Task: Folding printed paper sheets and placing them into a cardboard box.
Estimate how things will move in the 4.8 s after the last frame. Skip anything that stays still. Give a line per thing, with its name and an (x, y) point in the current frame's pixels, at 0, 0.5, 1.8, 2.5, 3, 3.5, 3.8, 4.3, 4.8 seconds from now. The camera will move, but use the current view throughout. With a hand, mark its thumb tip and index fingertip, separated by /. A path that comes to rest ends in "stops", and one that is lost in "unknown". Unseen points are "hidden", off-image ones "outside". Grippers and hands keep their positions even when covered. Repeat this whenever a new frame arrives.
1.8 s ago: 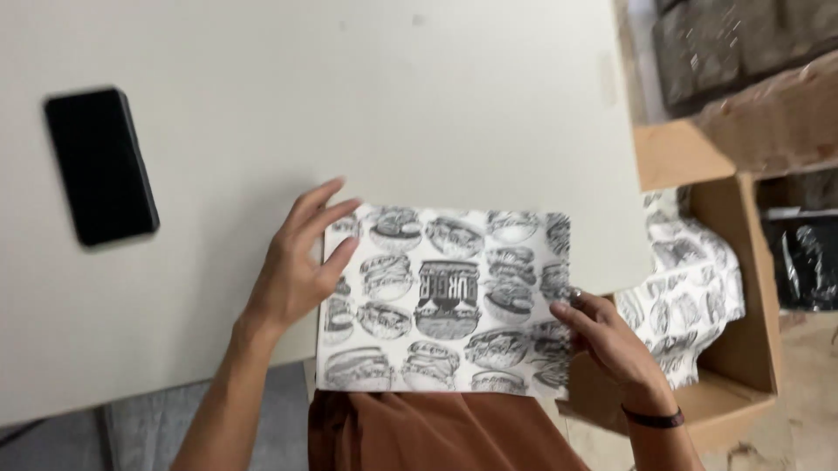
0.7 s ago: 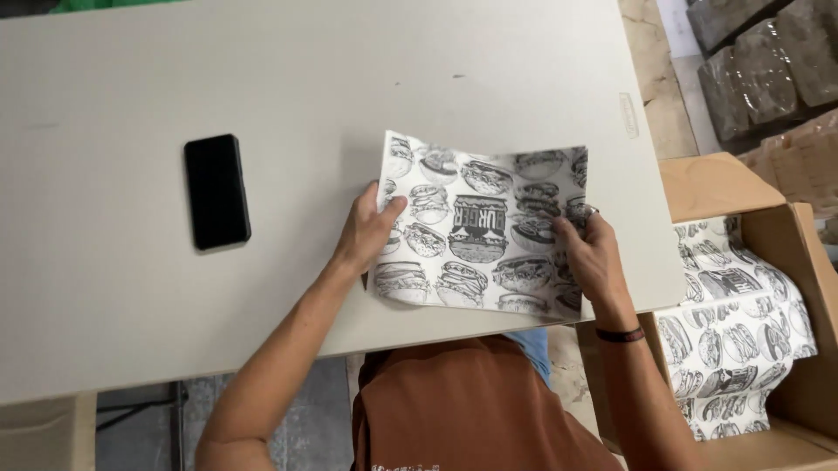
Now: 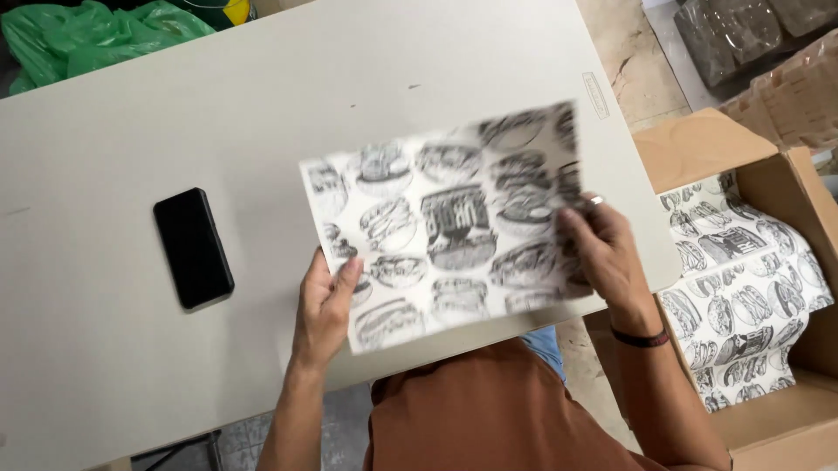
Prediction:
stack of burger-print paper sheets: (456, 226) (439, 264) (436, 262) (442, 262) (441, 263) (439, 263) (443, 261) stops
left hand: (358, 257)/(363, 237) (462, 192)/(449, 169) (472, 196)/(470, 183) (459, 198)/(468, 201) (458, 197)/(465, 205) (464, 200)/(473, 200) (460, 203)/(476, 199) (437, 189)/(458, 222) (462, 204)/(461, 207)
right hand: (561, 212)/(558, 223) (526, 238)/(545, 243) (527, 178)/(508, 160) (497, 202)/(483, 178) (496, 182)/(499, 176) (516, 154)/(502, 165) (517, 162)/(510, 159) (507, 175)/(506, 174) (508, 174)/(504, 185)

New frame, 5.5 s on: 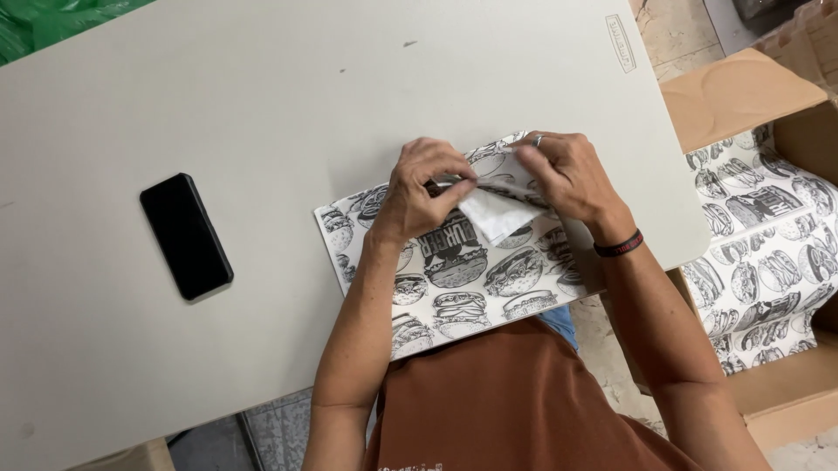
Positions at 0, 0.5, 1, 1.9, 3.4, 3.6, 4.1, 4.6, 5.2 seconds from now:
left hand: (471, 185)/(471, 182) (470, 177)/(468, 170) (461, 173)/(451, 189) (486, 184)/(477, 169) (481, 187)/(475, 181) (478, 188)/(482, 181) (487, 180)/(478, 168) (475, 171)/(483, 168) (482, 185)/(497, 166)
right hand: (508, 153)/(514, 166) (501, 166)/(504, 174) (509, 172)/(498, 149) (507, 170)/(509, 174) (512, 186)/(505, 184) (532, 163)/(525, 186) (510, 182)/(514, 181) (520, 173)/(514, 172) (514, 174)/(511, 179)

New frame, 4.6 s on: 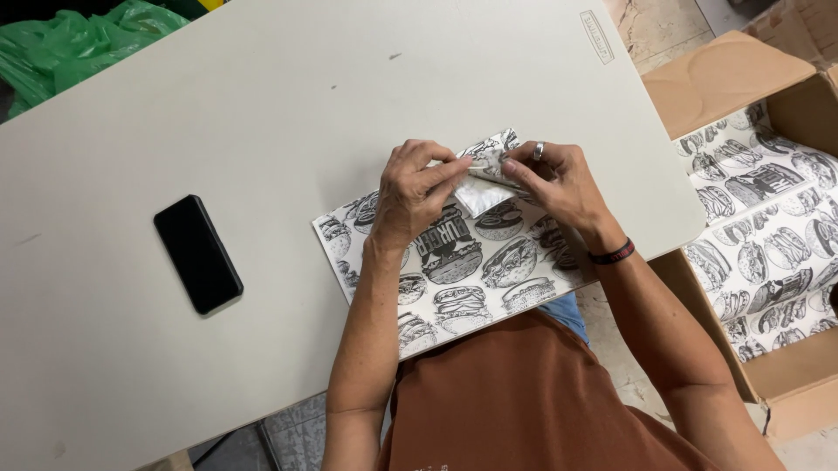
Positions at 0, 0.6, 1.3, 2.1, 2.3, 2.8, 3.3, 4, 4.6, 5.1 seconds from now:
left hand: (461, 170)/(468, 165) (468, 182)/(480, 162) (481, 181)/(465, 170) (460, 194)/(466, 191) (453, 162)/(466, 160) (459, 192)/(445, 206) (463, 192)/(456, 180) (442, 188)/(444, 203) (472, 180)/(459, 156) (463, 178)/(451, 180)
right hand: (504, 168)/(499, 168) (498, 169)/(497, 175) (493, 178)/(498, 181) (504, 158)/(501, 168) (484, 214)/(483, 219) (501, 177)/(487, 150) (533, 149)/(514, 131) (525, 163)/(519, 141) (501, 178)/(484, 160) (504, 166)/(491, 148)

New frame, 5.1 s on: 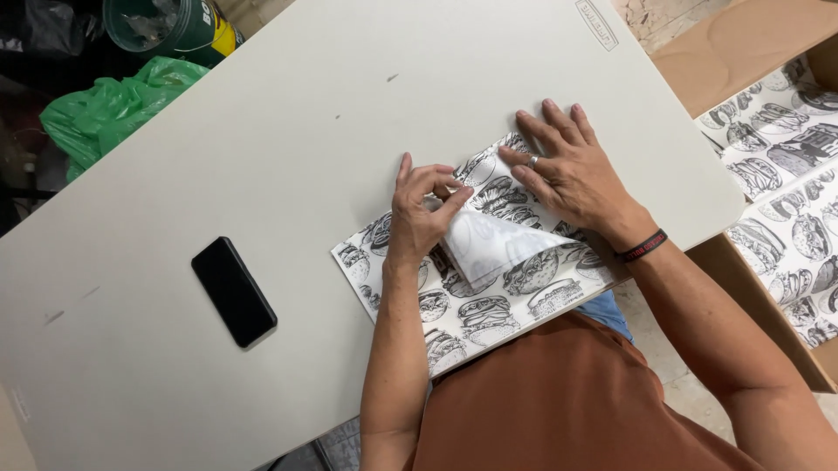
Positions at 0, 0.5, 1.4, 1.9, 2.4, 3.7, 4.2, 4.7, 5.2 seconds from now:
left hand: (469, 189)/(458, 192) (435, 176)/(448, 211) (471, 189)/(455, 186) (483, 193)/(469, 178) (487, 196)/(482, 192) (486, 193)/(477, 190) (481, 198)/(475, 184) (479, 195)/(477, 187) (442, 174)/(467, 190)
right hand: (511, 171)/(496, 154) (529, 160)/(504, 144) (513, 182)/(507, 169) (508, 181)/(512, 181) (513, 187)/(506, 179) (506, 181)/(511, 179) (507, 180)/(511, 182) (514, 174)/(512, 181) (516, 189)/(510, 189)

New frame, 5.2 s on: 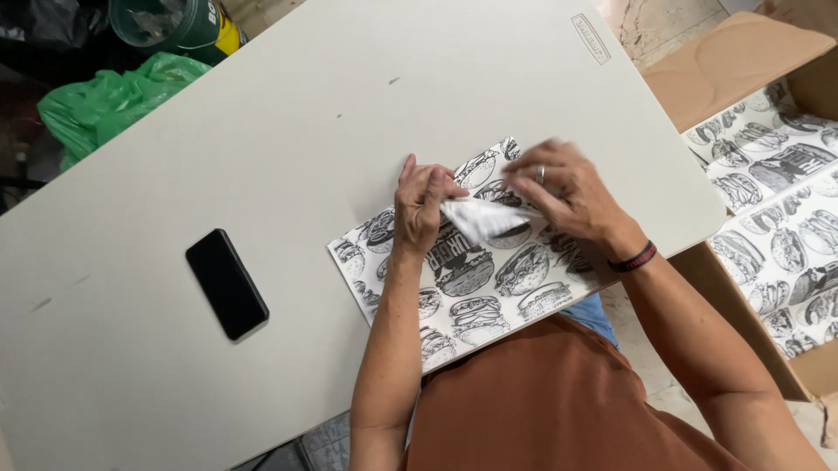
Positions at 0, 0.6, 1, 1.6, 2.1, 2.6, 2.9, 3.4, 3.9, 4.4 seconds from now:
left hand: (440, 172)/(463, 189) (473, 189)/(461, 165) (473, 184)/(460, 208) (463, 191)/(460, 186) (475, 188)/(464, 194) (473, 188)/(460, 205) (473, 191)/(459, 173) (470, 187)/(461, 201) (466, 181)/(460, 204) (470, 191)/(456, 178)
right hand: (511, 188)/(505, 188) (521, 171)/(494, 147) (513, 171)/(496, 157) (528, 165)/(501, 143) (512, 178)/(488, 167) (514, 172)/(493, 158) (522, 171)/(494, 156) (513, 176)/(489, 165) (518, 169)/(494, 161) (538, 158)/(505, 143)

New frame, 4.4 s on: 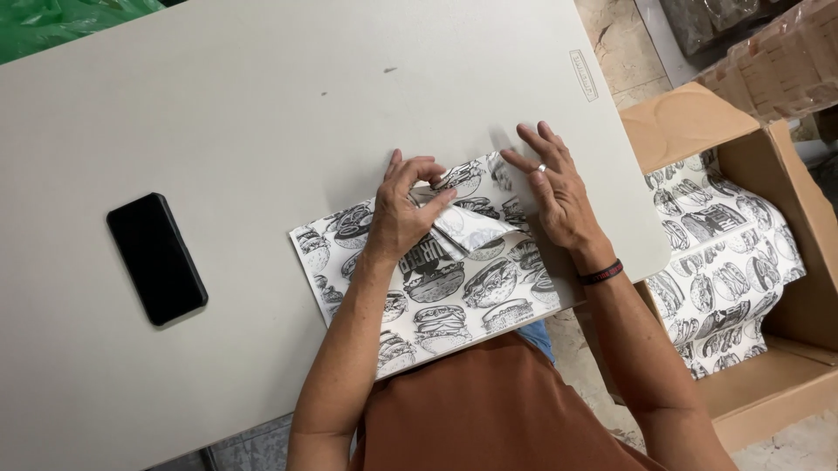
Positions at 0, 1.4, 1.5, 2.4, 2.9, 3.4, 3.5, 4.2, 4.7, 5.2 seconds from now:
left hand: (456, 194)/(445, 179) (459, 194)/(442, 204) (461, 195)/(443, 198) (453, 194)/(445, 170) (459, 190)/(438, 202) (442, 199)/(442, 208) (443, 192)/(440, 214) (458, 190)/(440, 205) (448, 183)/(439, 212) (457, 196)/(453, 175)
right hand: (534, 174)/(501, 153) (497, 191)/(473, 178) (504, 187)/(476, 173) (521, 166)/(492, 152) (496, 183)/(473, 172) (506, 172)/(482, 164) (502, 175)/(479, 166) (500, 176)/(478, 165) (507, 169)/(483, 162) (510, 191)/(509, 138)

